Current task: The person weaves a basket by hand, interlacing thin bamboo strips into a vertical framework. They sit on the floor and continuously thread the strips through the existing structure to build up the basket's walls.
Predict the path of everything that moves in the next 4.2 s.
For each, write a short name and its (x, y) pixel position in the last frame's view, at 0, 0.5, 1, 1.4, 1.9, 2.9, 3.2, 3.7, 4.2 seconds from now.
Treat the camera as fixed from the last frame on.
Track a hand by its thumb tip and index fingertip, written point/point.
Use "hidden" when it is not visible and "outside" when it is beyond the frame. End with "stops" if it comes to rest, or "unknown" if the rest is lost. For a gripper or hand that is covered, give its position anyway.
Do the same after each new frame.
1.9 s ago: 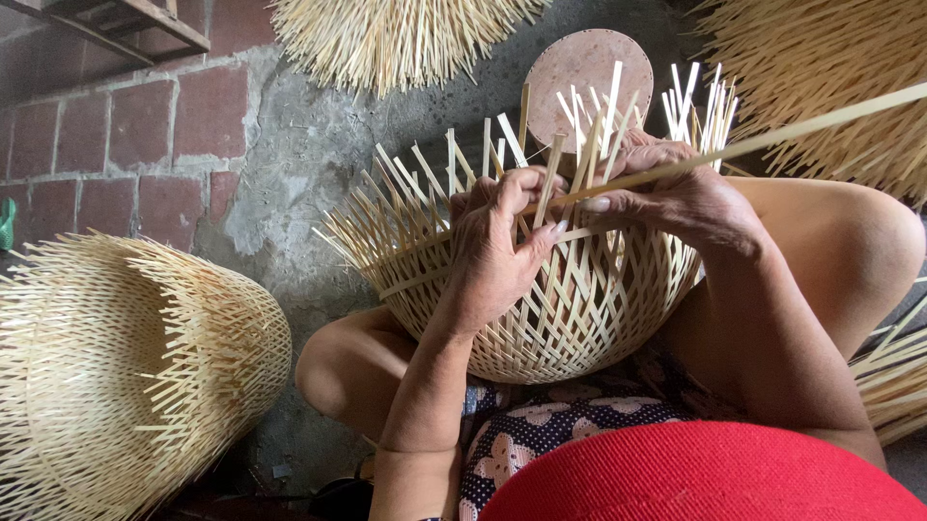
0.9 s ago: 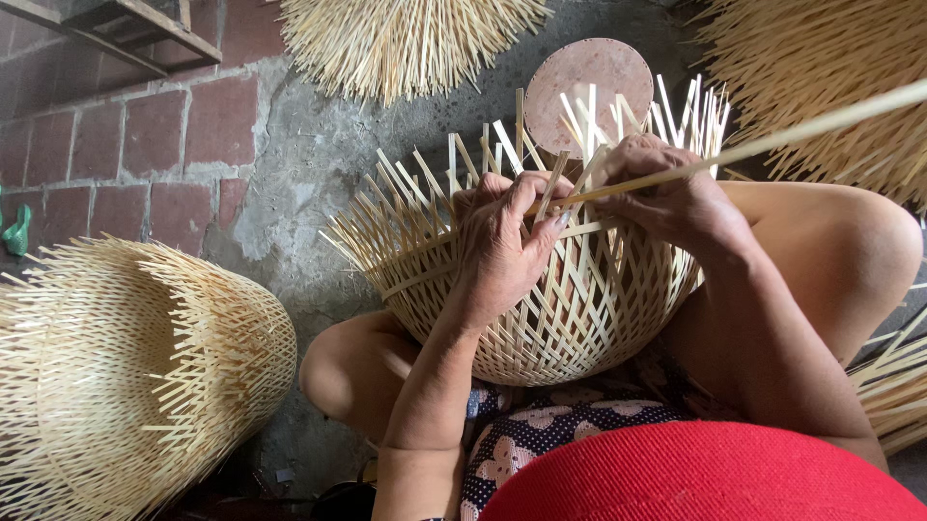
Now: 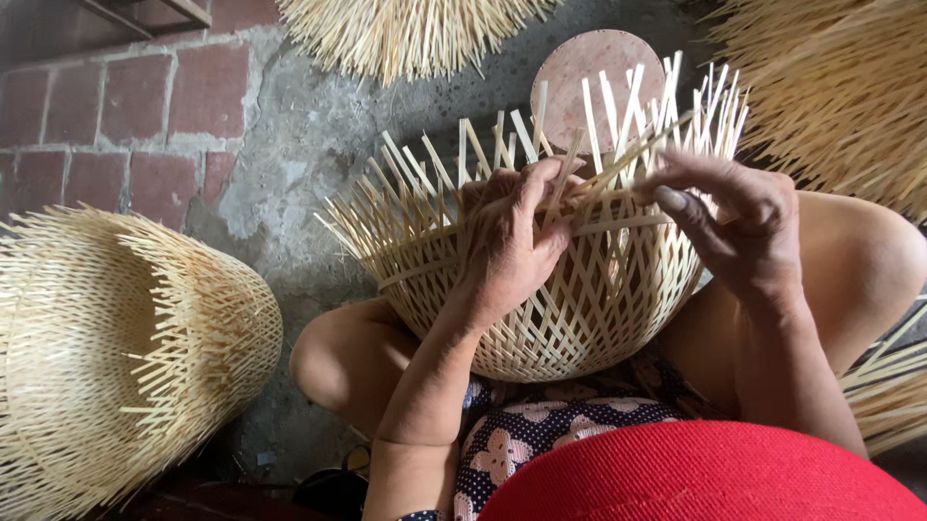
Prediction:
partly woven bamboo basket: (539, 263) (545, 263) (540, 267) (542, 264) (540, 262) (529, 266) (523, 263) (529, 252) (523, 241)
long bamboo weaving strip: (659, 142) (729, 99) (697, 148) (678, 173) (612, 189) (673, 173) (661, 175) (696, 156) (699, 129)
left hand: (578, 221)/(566, 175) (570, 222)/(563, 167) (577, 225)/(560, 166) (596, 243)/(556, 152) (576, 249)/(538, 171) (575, 241)/(557, 188) (580, 244)/(562, 193) (568, 234)/(556, 191) (562, 218)/(552, 173)
right hand: (669, 205)/(671, 175) (659, 162)/(681, 152) (662, 165)/(654, 157) (631, 191)/(628, 173) (641, 189)/(646, 181) (575, 170)/(569, 162) (590, 171)/(583, 159) (757, 176)/(737, 169) (744, 139)/(689, 145)

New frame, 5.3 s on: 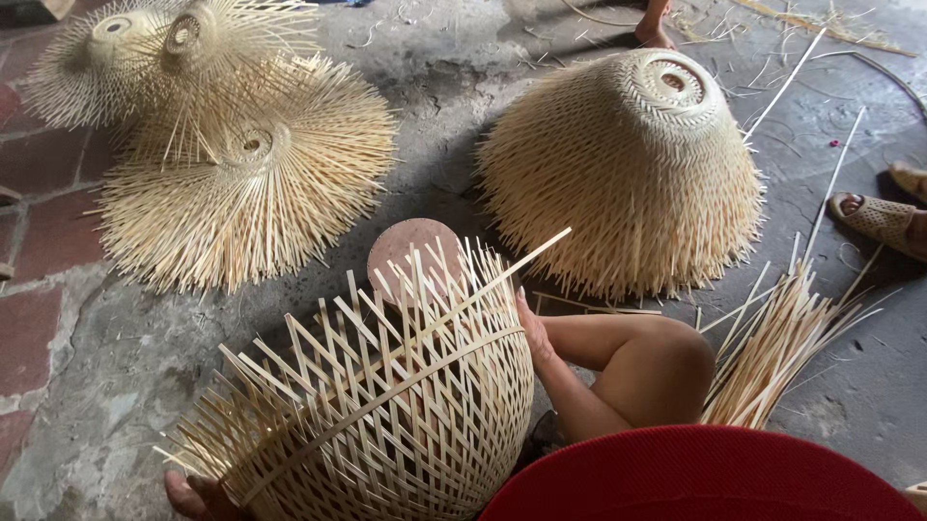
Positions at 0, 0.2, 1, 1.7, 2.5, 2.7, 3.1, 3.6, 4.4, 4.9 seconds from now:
partly woven bamboo basket: (380, 408) (382, 405) (397, 399) (398, 395) (423, 370) (433, 366) (430, 374) (427, 372) (434, 374) (425, 372)
long bamboo weaving strip: (471, 301) (474, 291) (464, 282) (467, 276) (509, 251) (496, 245) (493, 268) (499, 266) (483, 295) (474, 290)
left hand: (232, 433)/(205, 441) (234, 436)/(210, 446) (270, 428)/(259, 432) (239, 424)/(229, 432) (368, 354)/(343, 321) (370, 362)/(342, 320) (379, 361)/(349, 321) (381, 358)/(352, 318) (404, 356)/(371, 316) (410, 353)/(385, 317)
right hand: (490, 290)/(501, 261) (495, 289)/(498, 276) (529, 283)/(511, 285) (525, 267)/(511, 256) (546, 275)/(532, 263) (543, 259)/(524, 256) (588, 223)/(574, 226) (677, 162)/(675, 156) (508, 286)/(512, 279) (486, 291)/(500, 284)

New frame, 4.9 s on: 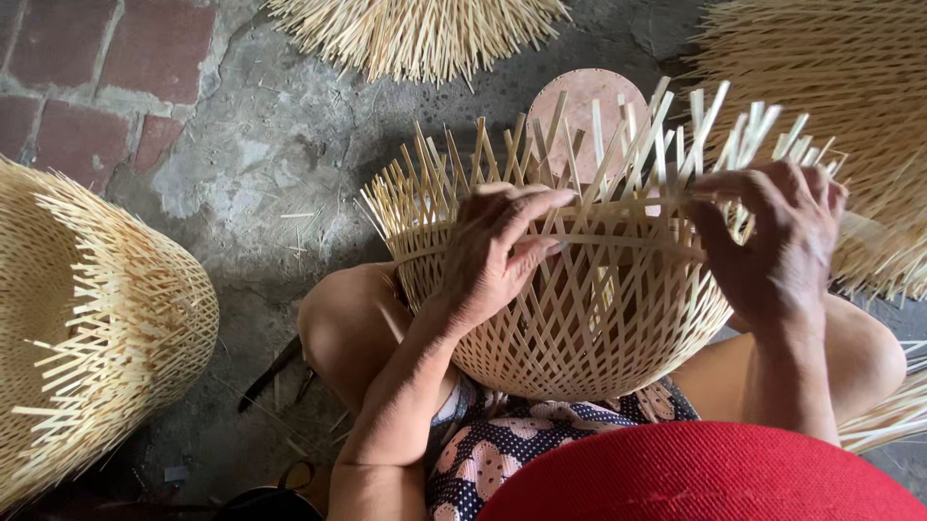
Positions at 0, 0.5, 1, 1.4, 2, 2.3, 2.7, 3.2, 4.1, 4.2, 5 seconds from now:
long bamboo weaving strip: (681, 203) (684, 224) (748, 218) (764, 201) (764, 185) (752, 184) (743, 198) (739, 204) (741, 204) (742, 201) (818, 167)
left hand: (564, 248)/(563, 196) (570, 258)/(575, 196) (569, 253)/(570, 199) (571, 251)/(572, 203) (581, 243)/(588, 204) (587, 243)/(590, 206) (586, 244)/(587, 206) (583, 237)/(594, 203) (590, 236)/(588, 215) (588, 241)/(592, 192) (604, 221)/(606, 203)
right hand: (686, 209)/(709, 207) (669, 225)/(687, 236) (747, 240)/(784, 208) (658, 234)/(676, 197) (624, 243)/(630, 210) (612, 250)/(618, 221) (655, 227)/(655, 215) (623, 239)/(617, 214) (624, 237)/(634, 221) (627, 240)/(630, 224) (640, 205)/(634, 191)

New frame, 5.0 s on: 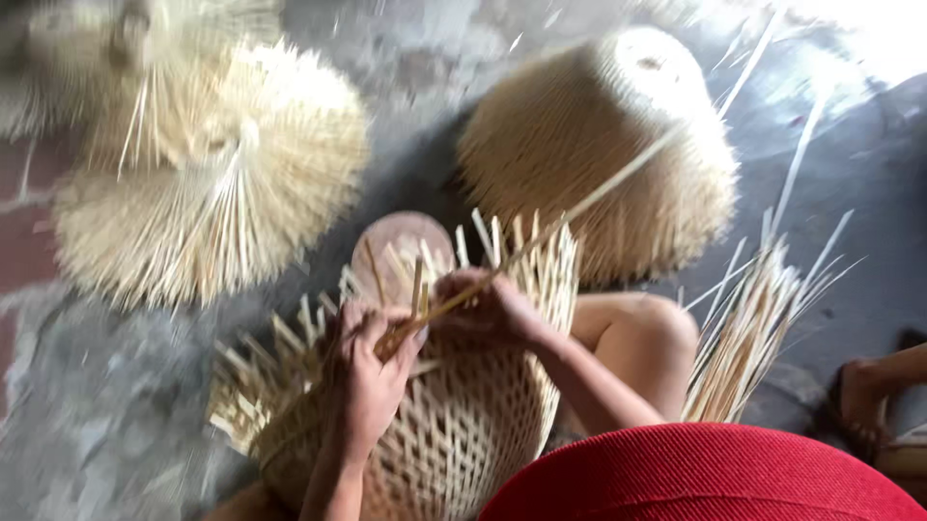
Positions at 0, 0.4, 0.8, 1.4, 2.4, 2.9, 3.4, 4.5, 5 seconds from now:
long bamboo weaving strip: (536, 242) (537, 238) (546, 233) (537, 252) (526, 245) (506, 299) (504, 298) (490, 303) (492, 302)
left hand: (417, 338)/(411, 324) (432, 337)/(406, 307) (432, 343)/(414, 314) (422, 340)/(416, 316) (444, 345)/(425, 316) (435, 335)/(406, 286) (427, 369)/(383, 312) (404, 347)/(380, 320) (402, 361)/(380, 312)
right hand: (445, 311)/(439, 301) (439, 320)/(438, 305) (450, 313)/(445, 311) (451, 318)/(444, 295) (462, 315)/(465, 302) (471, 310)/(477, 306) (480, 308)/(486, 304) stops

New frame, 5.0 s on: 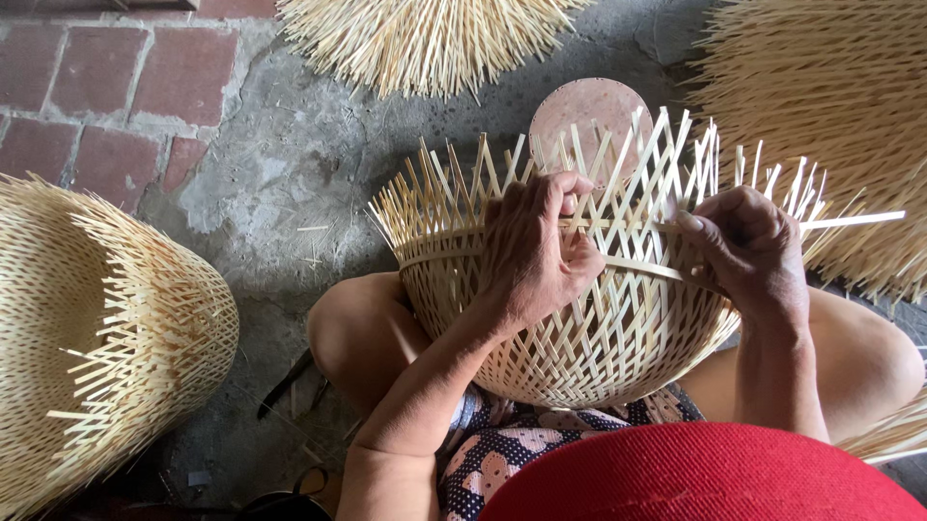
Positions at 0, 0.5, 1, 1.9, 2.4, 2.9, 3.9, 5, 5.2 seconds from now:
long bamboo weaving strip: (717, 227) (707, 226) (695, 226) (711, 232) (723, 234) (739, 233) (778, 237) (762, 239) (757, 238)
left hand: (572, 248)/(582, 184) (544, 217)/(542, 191) (529, 217)/(522, 184) (560, 236)/(558, 196) (564, 232)/(571, 196) (594, 258)/(588, 213) (602, 268)/(595, 225) (593, 268)/(581, 244) (599, 269)/(586, 243)
right hand: (686, 219)/(695, 218) (690, 218)/(702, 225) (696, 222)/(708, 230) (685, 226)/(691, 229) (677, 219)/(682, 220) (671, 219)/(678, 221) (628, 205)/(626, 205) (582, 206)/(583, 195) (587, 214)/(601, 184)

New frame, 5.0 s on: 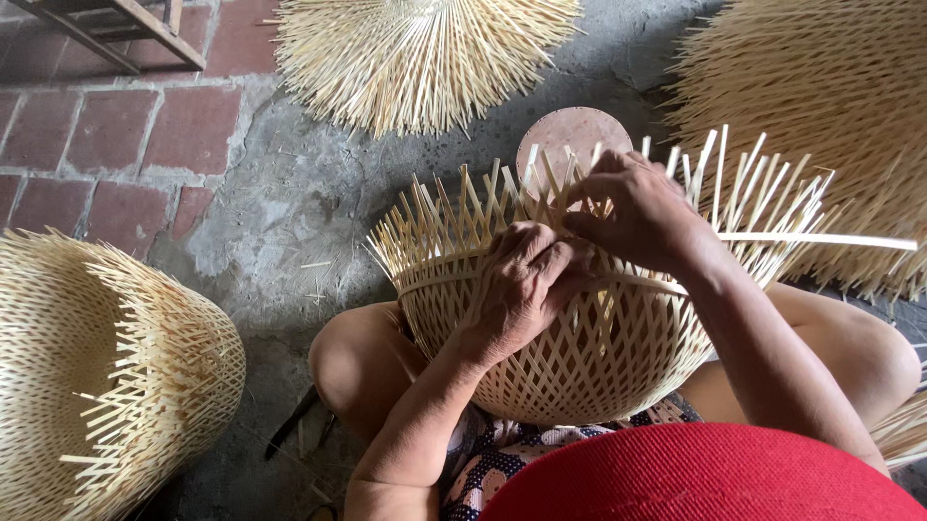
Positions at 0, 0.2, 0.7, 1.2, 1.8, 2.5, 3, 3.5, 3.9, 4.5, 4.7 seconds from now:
long bamboo weaving strip: (746, 237) (740, 237) (717, 217) (725, 227) (727, 235) (686, 240) (683, 240) (680, 237) (700, 236) (735, 239) (745, 225)
left hand: (584, 279)/(570, 256) (591, 279)/(573, 255) (548, 247)/(538, 192) (573, 265)/(557, 203) (583, 272)/(576, 211) (567, 262)/(570, 226) (560, 263)/(562, 221) (541, 262)/(549, 214) (574, 262)/(580, 225) (584, 260)/(587, 233) (580, 260)/(587, 223)
right hand: (567, 220)/(568, 209) (572, 227)/(584, 197) (624, 238)/(634, 195) (689, 242)/(697, 212) (677, 236)/(695, 234) (648, 245)/(660, 247) (646, 243)/(656, 246) (639, 238)/(652, 243) (669, 239)/(684, 239) (606, 254)/(612, 228) (593, 250)/(598, 238)

